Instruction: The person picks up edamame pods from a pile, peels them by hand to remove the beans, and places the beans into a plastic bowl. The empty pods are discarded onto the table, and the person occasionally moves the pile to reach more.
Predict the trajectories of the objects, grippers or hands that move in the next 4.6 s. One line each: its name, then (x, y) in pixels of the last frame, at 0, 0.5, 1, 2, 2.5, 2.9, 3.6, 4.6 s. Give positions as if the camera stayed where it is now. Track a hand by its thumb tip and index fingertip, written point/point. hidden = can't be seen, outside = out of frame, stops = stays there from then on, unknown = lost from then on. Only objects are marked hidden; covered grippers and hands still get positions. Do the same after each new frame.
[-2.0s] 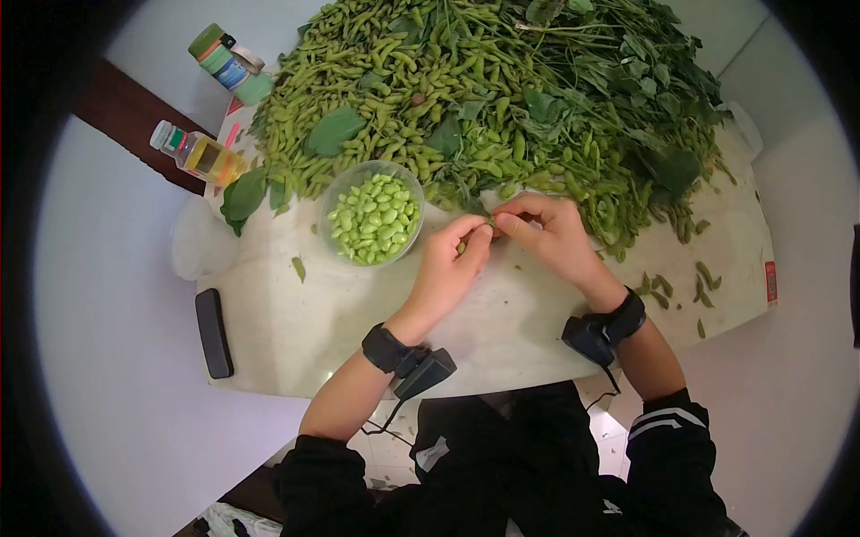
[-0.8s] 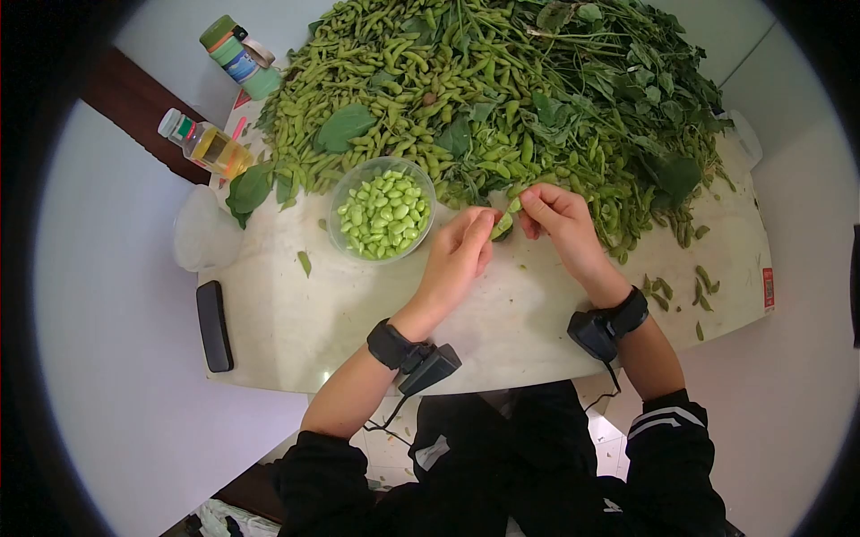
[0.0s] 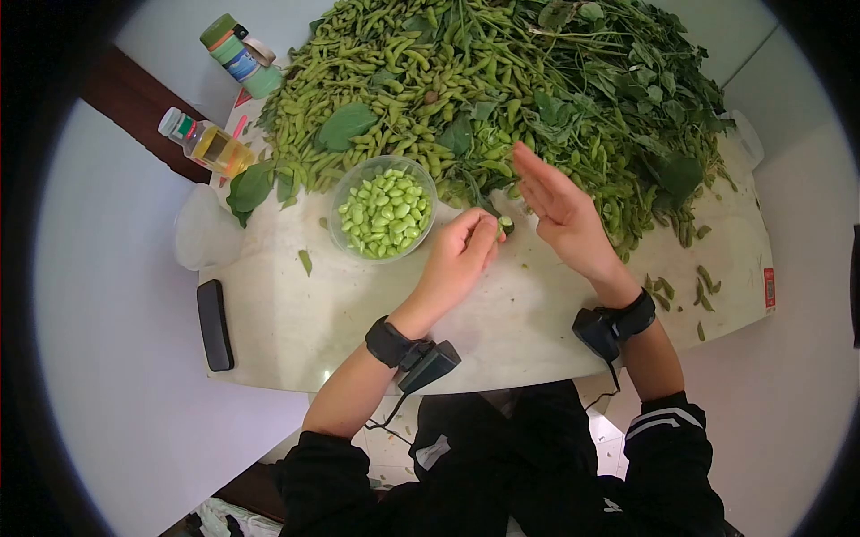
left hand: (494, 221)/(498, 242) (491, 216)/(502, 229) (496, 217)/(505, 229) (493, 222)/(498, 233) (496, 224)/(500, 238) (502, 223)/(504, 236) (492, 220)/(495, 229) (491, 224)/(500, 206)
right hand: (542, 227)/(519, 157) (547, 201)/(541, 143) (600, 154)/(550, 152) (577, 171)/(587, 116) (657, 180)/(646, 166) (593, 290)/(587, 274) (509, 222)/(504, 205) (576, 171)/(536, 181)

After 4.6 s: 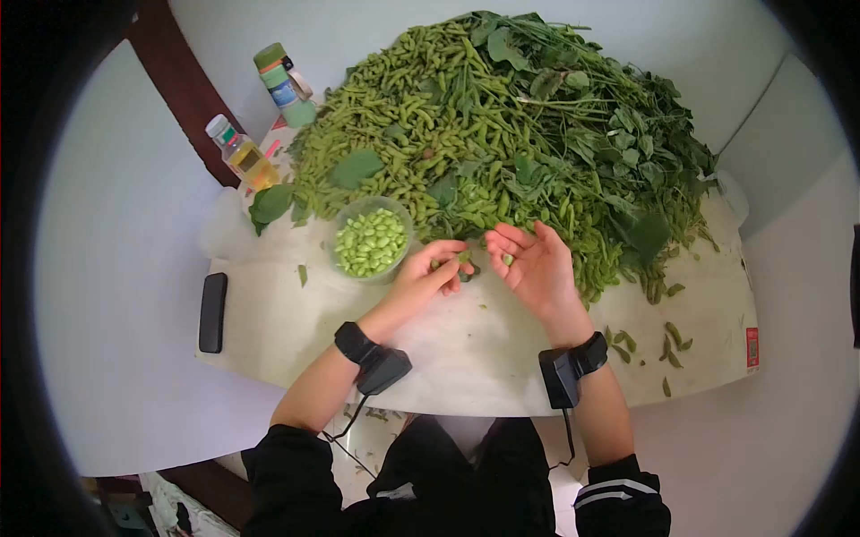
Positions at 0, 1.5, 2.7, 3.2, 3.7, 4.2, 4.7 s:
green edamame pod: (464, 258) (464, 275) (468, 269) (470, 267) (469, 257) (461, 271) (469, 262)
shelled edamame beans: (508, 259) hidden hidden hidden hidden hidden (494, 272)
left hand: (456, 263)/(467, 250) (458, 268)/(463, 275) (461, 264)/(464, 280) (462, 265)/(466, 281) (455, 254)/(460, 273) (456, 257)/(459, 281) (467, 270)/(469, 271)
right hand: (536, 223)/(499, 230) (469, 267)/(471, 274) (474, 262)/(475, 276) (478, 259)/(478, 274) (495, 242)/(495, 252) (468, 279)/(462, 254) (472, 272)/(474, 254)

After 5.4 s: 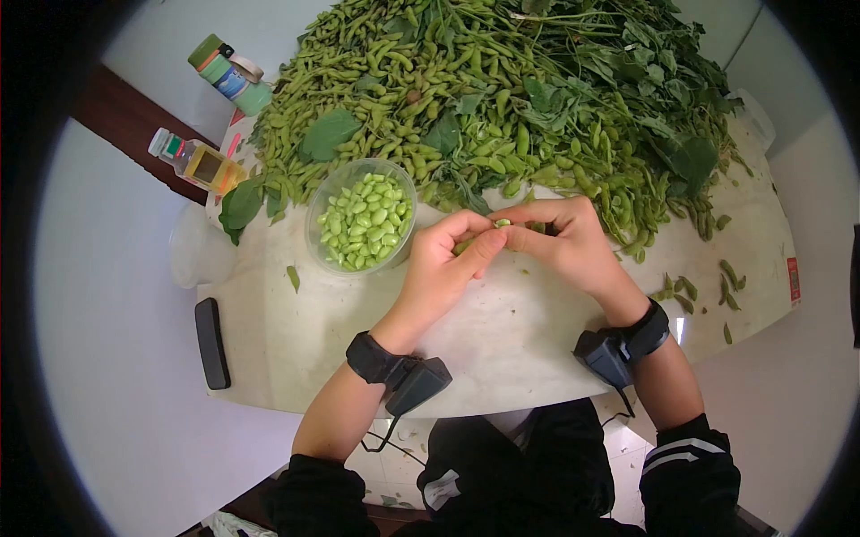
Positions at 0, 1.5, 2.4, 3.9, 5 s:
green edamame pod: (501, 224) (533, 267) stops
green edamame pod: hidden (479, 225) (473, 214) (499, 228) (495, 232)
left hand: (500, 236)/(502, 237) (490, 227)/(485, 190) (476, 218)/(480, 199) (481, 222)/(488, 253) (477, 222)/(484, 246)
right hand: (508, 236)/(501, 219) (545, 182)/(514, 191) (545, 196)/(537, 156) (501, 233)/(497, 223) (504, 224)/(500, 235)

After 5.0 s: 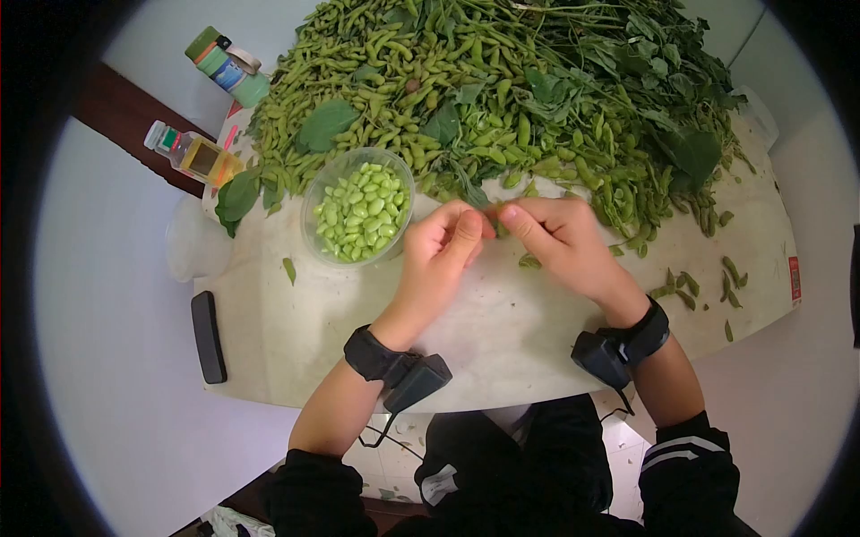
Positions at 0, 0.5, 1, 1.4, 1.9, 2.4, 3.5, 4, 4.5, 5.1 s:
green edamame pod: (496, 223) (500, 213) (516, 223) (500, 218) (498, 215) (496, 230) (469, 213) (496, 223) (496, 225) (505, 217)
left hand: (477, 212)/(484, 237) (503, 227)/(497, 236) (505, 231)/(490, 247) (502, 228)/(492, 234) (497, 229)/(492, 227) (491, 231)/(496, 249) (458, 198)/(484, 211) (493, 221)/(505, 243) (490, 226)/(492, 251) (495, 223)/(495, 227)
right hand: (505, 215)/(501, 226) (510, 202)/(503, 211) (511, 198)/(531, 225) (509, 204)/(528, 234) (504, 209)/(515, 241) (500, 218)/(515, 250) (508, 303)/(542, 297) (516, 194)/(531, 237) (502, 212)/(505, 239) (512, 216)/(526, 234)

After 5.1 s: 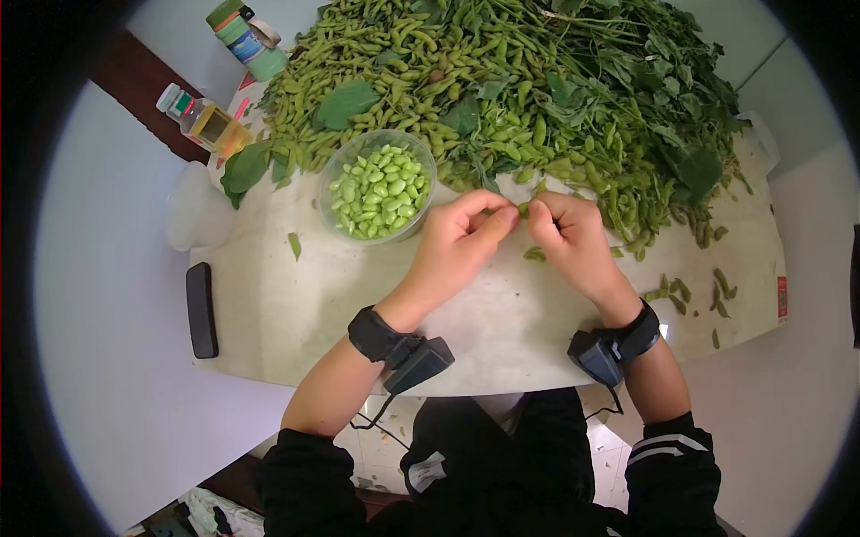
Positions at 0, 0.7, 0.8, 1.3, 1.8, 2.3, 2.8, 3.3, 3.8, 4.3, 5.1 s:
green edamame pod: (521, 209) (521, 225) (525, 212) (523, 207) (514, 220) (507, 223) (509, 213) (513, 222) (509, 220) (507, 210) (508, 209)
left hand: (513, 213)/(510, 218) (513, 217)/(516, 237) (514, 214)/(511, 229) (509, 210)/(506, 232) (500, 197)/(500, 227) (498, 199)/(496, 227) (500, 199)/(496, 229) (510, 211)/(501, 238) (502, 204)/(500, 224) (497, 199)/(496, 225) (506, 215)/(505, 222)
right hand: (528, 209)/(538, 228) (528, 221)/(548, 244) (527, 218)/(544, 241) (512, 219)/(515, 240) (513, 240)/(532, 238) (493, 245)/(521, 234) (508, 232)/(529, 231) (517, 239)/(530, 235) (512, 237)/(527, 223) (568, 206)/(568, 216) (519, 202)/(536, 206)

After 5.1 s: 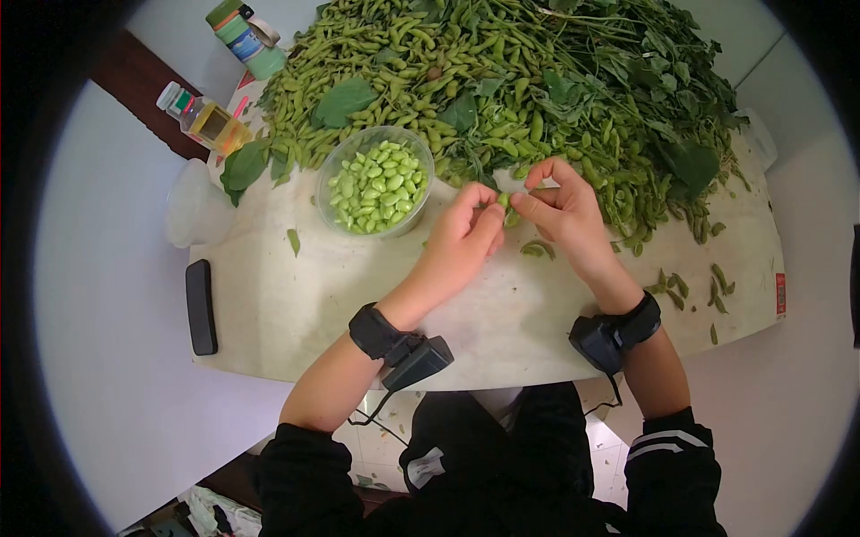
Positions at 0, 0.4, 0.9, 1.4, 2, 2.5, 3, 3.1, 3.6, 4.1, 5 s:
green edamame pod: (505, 204) (504, 207) (506, 206) (508, 206) (509, 199) (508, 202) (528, 216) (531, 223) (544, 235) hidden hidden
green edamame pod: hidden hidden hidden hidden hidden hidden hidden hidden (489, 218) (495, 221) (519, 223)
shelled edamame beans: hidden hidden hidden hidden hidden hidden (574, 168) (590, 168) (577, 192) hidden hidden
left hand: (503, 210)/(502, 217) (498, 208)/(500, 214) (499, 210)/(498, 216) (501, 211)/(502, 216) (502, 208)/(505, 213) (502, 211)/(504, 215) (514, 217)/(516, 219) (515, 220)/(518, 223) (498, 224)/(514, 184) (494, 233)/(473, 140) (517, 230)/(517, 239)
right hand: (516, 197)/(533, 200) (515, 207)/(510, 193) (513, 207)/(511, 197) (513, 208)/(510, 200) (511, 202)/(513, 194) (512, 207)/(512, 202) (584, 158)/(561, 173) (599, 150)/(581, 173) (573, 155)/(561, 183) (507, 223)/(500, 205) (526, 195)/(529, 231)

